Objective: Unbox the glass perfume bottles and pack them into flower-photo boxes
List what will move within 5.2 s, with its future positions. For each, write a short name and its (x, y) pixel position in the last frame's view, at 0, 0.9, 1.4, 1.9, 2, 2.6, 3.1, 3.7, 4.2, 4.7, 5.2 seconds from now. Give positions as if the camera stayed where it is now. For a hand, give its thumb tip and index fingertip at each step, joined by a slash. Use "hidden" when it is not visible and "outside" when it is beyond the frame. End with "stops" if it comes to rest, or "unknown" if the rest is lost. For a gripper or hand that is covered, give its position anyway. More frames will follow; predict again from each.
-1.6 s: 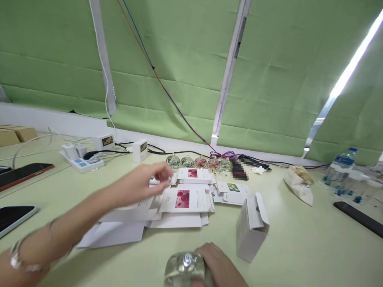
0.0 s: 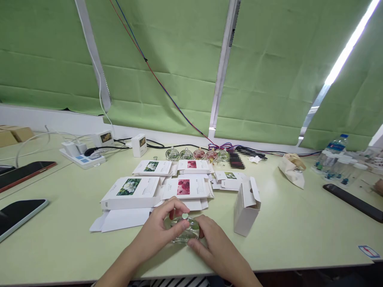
round glass perfume bottle: (185, 230) (180, 234) (181, 233) (181, 233) (181, 234) (178, 234) stops
left hand: (188, 220)/(186, 216) (186, 221)/(188, 224) (186, 221)/(189, 223) (186, 222)/(187, 225) (185, 222)/(187, 226) (188, 235)/(183, 222) (186, 241)/(180, 227) stops
right hand: (192, 242)/(188, 229) (186, 240)/(180, 215) (186, 240)/(180, 216) (185, 239)/(180, 216) (184, 241)/(179, 218) (184, 222)/(180, 220) (181, 227)/(182, 225) (181, 227)/(182, 223) (181, 227)/(183, 226) (181, 227)/(183, 226) (181, 228)/(181, 223)

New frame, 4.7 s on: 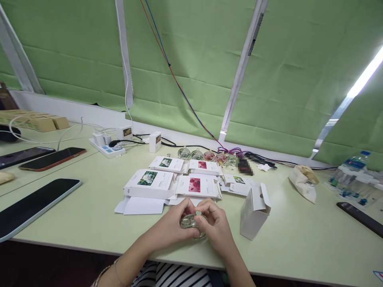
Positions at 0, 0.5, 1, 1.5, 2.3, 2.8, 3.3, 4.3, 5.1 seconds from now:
round glass perfume bottle: (191, 225) (191, 225) (195, 224) (192, 223) (194, 220) (192, 223) (191, 223) (291, 211) (235, 225)
white perfume carton: (254, 213) (254, 213) (254, 213) (254, 213) (254, 213) (254, 213) (254, 213) (253, 210) (199, 227)
silver perfume cap: hidden hidden hidden hidden (199, 208) (195, 210) (194, 213) (333, 212) (264, 213)
left hand: (197, 232)/(191, 219) (195, 231)/(191, 218) (184, 164)/(186, 159) unknown
right hand: (195, 217)/(196, 217) (196, 217)/(195, 214) (189, 229)/(194, 205) (187, 232)/(190, 207) (188, 225)/(197, 197) (192, 225)/(192, 203) (191, 229)/(192, 206) (301, 206)/(302, 198) (239, 227)/(240, 205)

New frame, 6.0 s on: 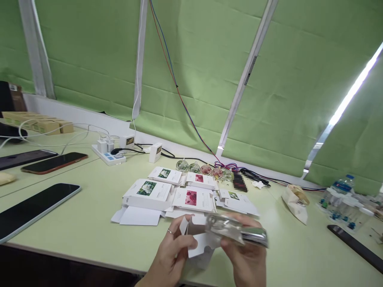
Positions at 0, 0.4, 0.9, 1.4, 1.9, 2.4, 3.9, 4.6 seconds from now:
round glass perfume bottle: (224, 228) (199, 221) (198, 218) (200, 218) (216, 214) (200, 228) hidden hidden
silver perfume cap: (254, 236) (209, 211) (208, 198) (211, 204) (238, 205) (210, 218) hidden hidden
left hand: (184, 240)/(195, 249) (182, 241)/(196, 249) (180, 242)/(196, 251) (181, 241)/(195, 247) (182, 244)/(195, 243) (185, 244)/(191, 236) stops
right hand: (223, 235)/(232, 220) (202, 225)/(202, 201) (199, 220)/(204, 188) (203, 221)/(207, 193) (224, 217)/(240, 197) (204, 233)/(206, 210) (215, 251)/(218, 237) (214, 251)/(219, 238)

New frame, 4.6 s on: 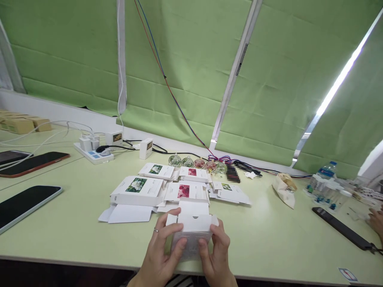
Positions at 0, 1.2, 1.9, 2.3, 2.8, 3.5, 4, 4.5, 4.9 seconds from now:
left hand: (176, 237)/(181, 228) (170, 240)/(184, 240) (178, 227)/(172, 209) (184, 213)/(184, 200) (186, 216)/(187, 213) (188, 217)/(187, 213) (189, 206)/(188, 203) (184, 222)/(184, 224) (184, 222)/(184, 225)
right hand: (205, 242)/(210, 229) (205, 244)/(205, 226) (205, 242)/(210, 226) (204, 244)/(206, 223) (203, 245)/(214, 219) (205, 244)/(213, 224) (204, 242)/(208, 225) (203, 242)/(208, 224) (204, 243)/(212, 224)

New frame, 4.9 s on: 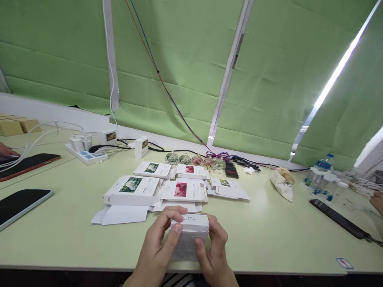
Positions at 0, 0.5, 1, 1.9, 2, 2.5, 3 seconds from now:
left hand: (179, 222)/(180, 224) (178, 224)/(179, 226) (180, 230)/(181, 225) (172, 225)/(181, 224) (172, 225)/(181, 225) (171, 229)/(184, 228) (175, 233)/(182, 236)
right hand: (201, 242)/(209, 222) (204, 242)/(202, 234) (204, 243)/(202, 235) (205, 246)/(202, 237) (205, 246)/(202, 237) (205, 244)/(205, 235) (205, 245)/(206, 238)

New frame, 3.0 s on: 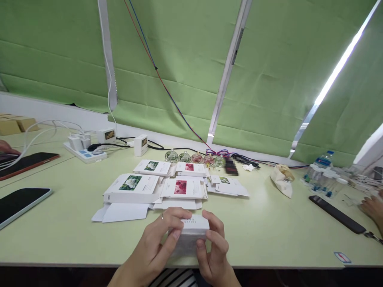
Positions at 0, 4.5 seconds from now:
white perfume carton: (190, 237) (140, 145)
left hand: (175, 229)/(182, 232) (172, 154)/(171, 150)
right hand: (205, 241)/(206, 234) (194, 237)/(189, 239)

